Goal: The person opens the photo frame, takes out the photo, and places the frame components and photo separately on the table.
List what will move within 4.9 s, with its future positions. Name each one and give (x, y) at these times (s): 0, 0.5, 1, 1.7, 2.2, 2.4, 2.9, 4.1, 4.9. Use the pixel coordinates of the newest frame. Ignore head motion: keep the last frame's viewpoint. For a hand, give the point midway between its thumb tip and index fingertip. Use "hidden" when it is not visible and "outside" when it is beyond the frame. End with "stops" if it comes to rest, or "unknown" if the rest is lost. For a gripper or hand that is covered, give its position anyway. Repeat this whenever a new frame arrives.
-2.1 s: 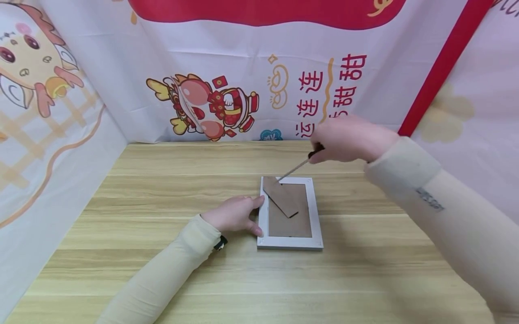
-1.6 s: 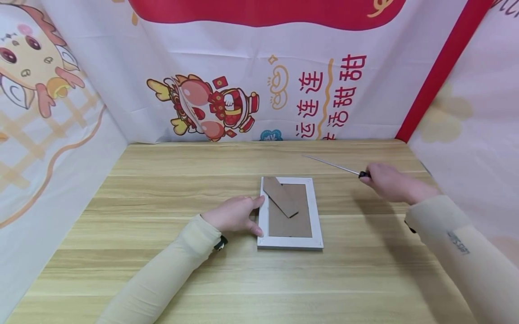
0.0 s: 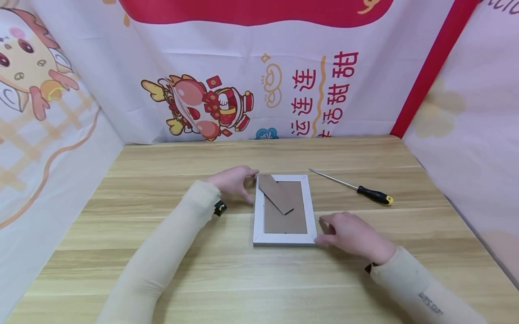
black and yellow screwdriver: (357, 188) (357, 188) (357, 188) (357, 188) (357, 188) (357, 188) (357, 188) (352, 184) (318, 198)
left hand: (252, 186) (255, 188) (243, 196) (244, 233) (248, 242) (247, 244) (252, 213) (254, 217) unknown
right hand: (316, 237) (302, 235) (322, 216) (314, 187) (306, 188) (306, 189) (331, 179) (360, 190) (324, 200)

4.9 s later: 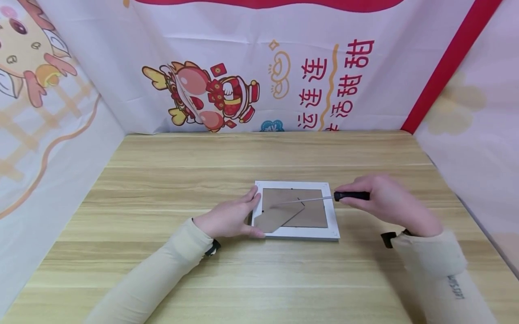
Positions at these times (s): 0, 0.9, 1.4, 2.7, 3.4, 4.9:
black and yellow screwdriver: (328, 197) (318, 194) (318, 198) (279, 186) (260, 198) (286, 185)
right hand: (334, 199) (322, 195) (323, 200) (285, 183) (249, 180) (290, 186)

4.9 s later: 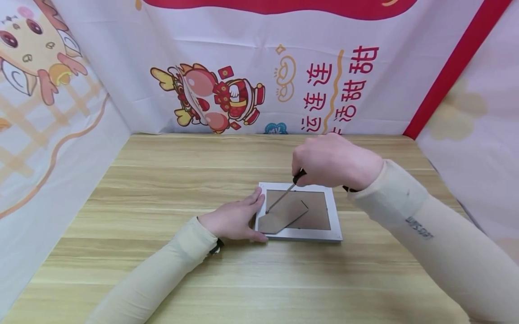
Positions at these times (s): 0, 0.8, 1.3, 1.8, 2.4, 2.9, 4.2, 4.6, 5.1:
black and yellow screwdriver: (293, 185) (264, 188) (264, 188) (264, 187) (269, 183) (316, 142) (384, 172) stops
right hand: (296, 186) (249, 173) (251, 172) (252, 173) (265, 171) (323, 143) (390, 178) (388, 177) (384, 174)

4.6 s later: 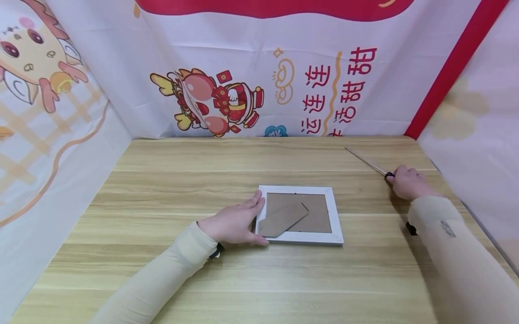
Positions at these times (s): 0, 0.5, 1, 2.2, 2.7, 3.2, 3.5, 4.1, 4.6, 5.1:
silver photo frame: (298, 214) (298, 214) (298, 214) (298, 214) (299, 214) (298, 214) (296, 202) (296, 177) (294, 177) (292, 180)
brown backing board with stand: (298, 212) (298, 212) (298, 212) (298, 212) (298, 213) (298, 212) (296, 203) (296, 182) hidden hidden
right hand: (389, 178) (385, 176) (352, 172) (322, 194) (320, 204) (320, 211) (320, 194) (321, 172) (338, 176) (331, 186)

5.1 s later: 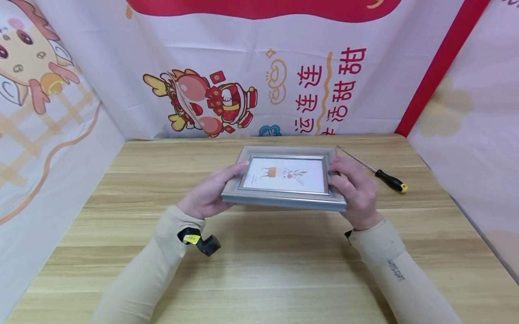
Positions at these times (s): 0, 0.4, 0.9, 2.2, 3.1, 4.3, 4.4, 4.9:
silver photo frame: (285, 177) (282, 170) (277, 172) (283, 196) (286, 194) (295, 146) (295, 145) (301, 149)
deer photo: (285, 176) (280, 168) (277, 172) (282, 197) (285, 204) stops
left hand: (246, 164) (244, 165) (246, 170) (250, 207) (250, 206) (258, 155) (258, 155) (261, 186)
right hand: (323, 182) (325, 160) (311, 164) (306, 186) (313, 180) (326, 132) (325, 131) (325, 143)

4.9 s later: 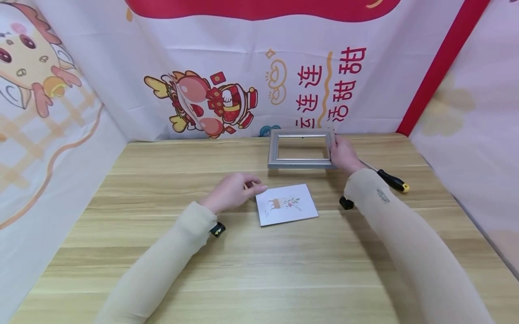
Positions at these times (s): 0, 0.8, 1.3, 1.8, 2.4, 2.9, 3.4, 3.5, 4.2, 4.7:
left hand: (261, 187) (260, 208) (259, 207) (257, 207) (254, 201) (255, 195) (260, 192) (261, 193) (260, 201) (257, 201)
right hand: (325, 143) (325, 155) (325, 156) (325, 154) (334, 154) (334, 168) (333, 184) (333, 187) (332, 193) (336, 190)

